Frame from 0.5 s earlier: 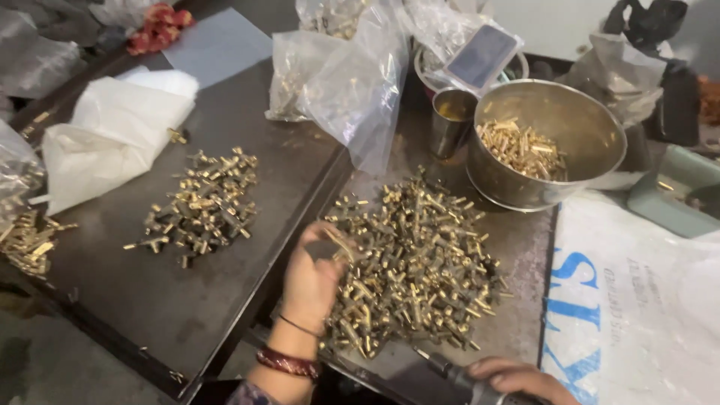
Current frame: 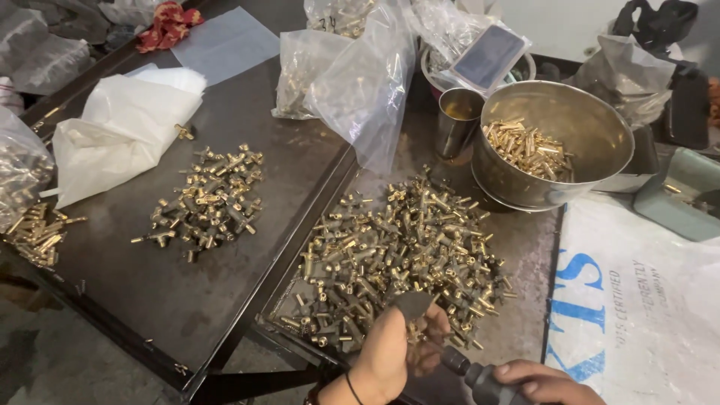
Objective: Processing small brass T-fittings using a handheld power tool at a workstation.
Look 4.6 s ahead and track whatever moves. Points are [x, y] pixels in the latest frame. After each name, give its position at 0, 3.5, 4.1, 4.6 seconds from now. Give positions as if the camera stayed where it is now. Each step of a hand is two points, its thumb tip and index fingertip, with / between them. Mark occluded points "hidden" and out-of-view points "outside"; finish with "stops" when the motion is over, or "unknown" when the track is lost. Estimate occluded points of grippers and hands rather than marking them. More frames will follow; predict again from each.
handheld power tool: [489, 384] [500, 386] [461, 388] [466, 386]
brass T-fitting: [417, 331] [418, 346] [253, 196] [253, 196]
left hand: [421, 296]/[438, 329] [433, 314]/[458, 335] [416, 257]/[410, 223] [396, 264]/[402, 234]
right hand: [555, 402]/[532, 388] outside/[566, 403] [527, 404]/outside outside/[520, 397]

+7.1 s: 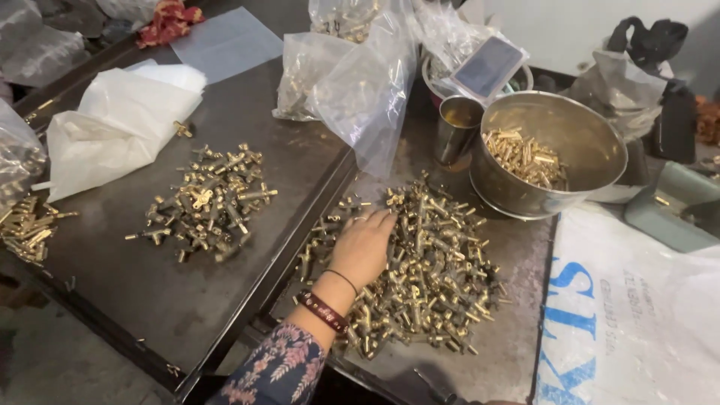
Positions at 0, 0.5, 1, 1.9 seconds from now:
handheld power tool: hidden hidden [492, 384] [560, 367]
brass T-fitting: hidden [327, 237] [423, 335] [416, 336]
left hand: [378, 242]/[391, 215] [355, 251]/[349, 214] [427, 306]/[443, 329] [412, 305]/[440, 311]

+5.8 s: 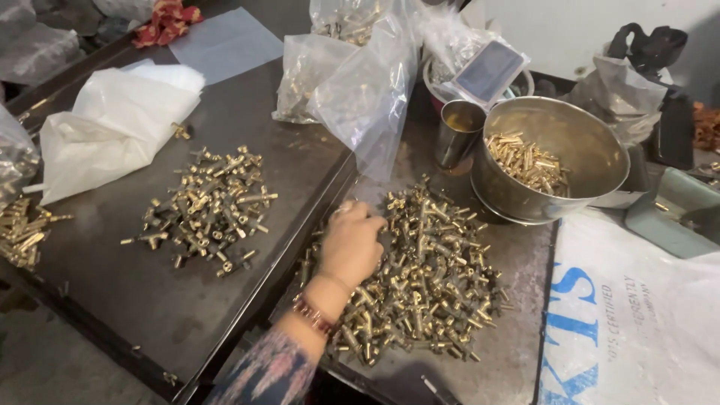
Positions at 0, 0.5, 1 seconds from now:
left hand: [376, 242]/[384, 228] [353, 239]/[377, 220] [421, 304]/[434, 324]

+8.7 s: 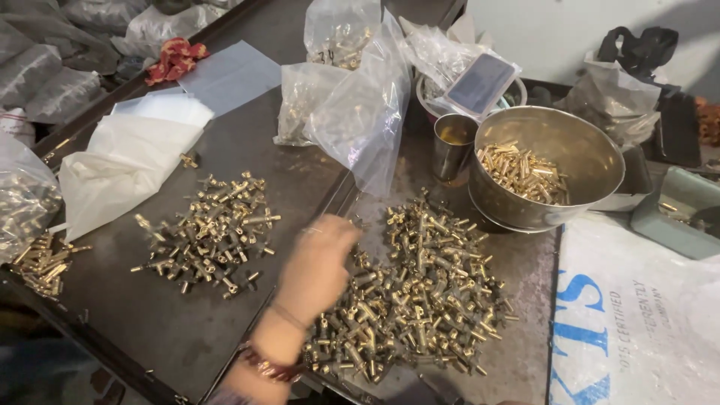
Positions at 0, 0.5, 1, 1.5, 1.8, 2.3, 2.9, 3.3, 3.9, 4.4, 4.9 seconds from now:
handheld power tool: hidden hidden hidden [554, 384] [560, 381] [545, 390] [487, 403] [503, 396] [503, 401] [531, 400] [527, 402]
brass T-fitting: [249, 275] [118, 219] stops
brass T-fitting: hidden [366, 274] [420, 345] [415, 361] [433, 366] hidden hidden hidden hidden hidden hidden
brass T-fitting: hidden hidden hidden hidden hidden hidden [339, 254] [399, 333] [424, 338] [428, 343] [431, 344]
left hand: [326, 256]/[347, 229] [360, 248]/[376, 250] [423, 303]/[448, 345] [412, 315]/[452, 333] [432, 351]/[460, 331] [369, 305]/[382, 288] [338, 281]/[343, 267] [404, 293]/[409, 296] [424, 294]/[442, 342] [426, 299]/[446, 331] [416, 301]/[440, 316]

